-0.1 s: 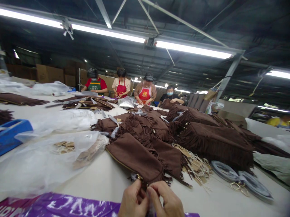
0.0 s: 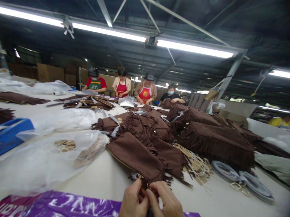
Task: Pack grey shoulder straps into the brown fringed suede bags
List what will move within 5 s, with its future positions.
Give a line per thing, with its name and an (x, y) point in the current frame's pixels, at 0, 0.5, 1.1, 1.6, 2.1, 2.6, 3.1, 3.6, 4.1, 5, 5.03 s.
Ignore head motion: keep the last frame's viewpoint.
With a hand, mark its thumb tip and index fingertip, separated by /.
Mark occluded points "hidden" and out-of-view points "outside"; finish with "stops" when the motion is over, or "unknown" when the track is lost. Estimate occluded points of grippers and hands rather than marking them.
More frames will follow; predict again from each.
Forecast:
left hand: (152, 195)/(149, 194) (151, 198)/(149, 196) (147, 187)/(150, 195) (144, 184)/(141, 194) (151, 176)/(149, 183) (153, 189)/(151, 197) (149, 188)/(149, 193) (151, 183)/(153, 192) (149, 187)/(149, 188) (158, 189)/(154, 189) (160, 190)/(156, 190)
right hand: (150, 189)/(148, 193) (155, 186)/(155, 184) (155, 187)/(152, 188) (153, 199)/(150, 186) (151, 186)/(151, 195) (154, 183)/(154, 193) (156, 184)/(157, 194) (154, 185)/(156, 195) (155, 186)/(157, 194) (163, 191)/(161, 197) (161, 190)/(159, 196)

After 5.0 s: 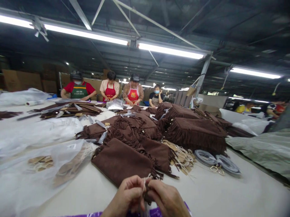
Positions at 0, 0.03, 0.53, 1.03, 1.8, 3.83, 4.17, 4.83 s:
kraft hang tag with white string: hidden hidden hidden (151, 191) (129, 155) hidden hidden hidden
left hand: (145, 190)/(142, 190) (147, 190)/(144, 191) (148, 208)/(145, 169) (146, 190)/(145, 183) (127, 160)/(123, 159) outside/(33, 190) (15, 204)/(40, 186) (27, 205)/(44, 190)
right hand: (150, 191)/(149, 197) (148, 190)/(147, 196) (139, 201)/(140, 200) (154, 185)/(148, 185) (151, 208)/(146, 181) unknown

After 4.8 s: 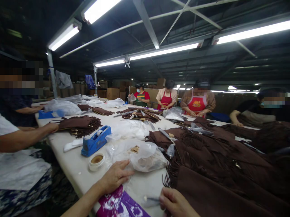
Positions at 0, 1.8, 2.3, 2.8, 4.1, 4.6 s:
brown fringed suede bag: (212, 194) hidden hidden (215, 205) (210, 213) (210, 213)

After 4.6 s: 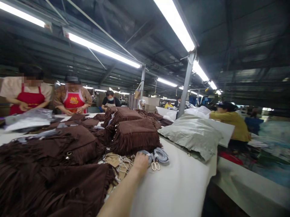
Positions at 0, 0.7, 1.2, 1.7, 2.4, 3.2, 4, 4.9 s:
coiled grey shoulder strap: (144, 157) outside hidden hidden hidden hidden hidden hidden

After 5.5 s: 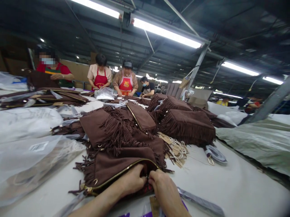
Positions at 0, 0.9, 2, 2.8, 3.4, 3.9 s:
coiled grey shoulder strap: hidden hidden (154, 194) (151, 192) (152, 197) (155, 200)
left hand: (144, 179)/(149, 172) (143, 171)/(149, 174) (154, 180)/(157, 178) (154, 175)/(151, 180) (155, 174)/(153, 173) (153, 172)/(152, 177)
right hand: (153, 180)/(150, 184) (154, 174)/(149, 174) (159, 160)/(153, 149) (160, 169)/(160, 162) (162, 172)/(161, 173) (159, 174)/(156, 174)

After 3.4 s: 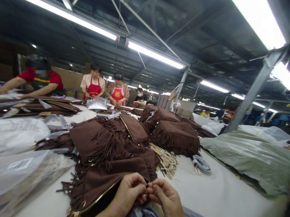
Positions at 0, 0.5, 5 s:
brown fringed suede bag: (110, 183) (110, 184) (130, 130)
left hand: (147, 188)/(145, 187) (145, 186)/(144, 191) (101, 128)/(102, 130)

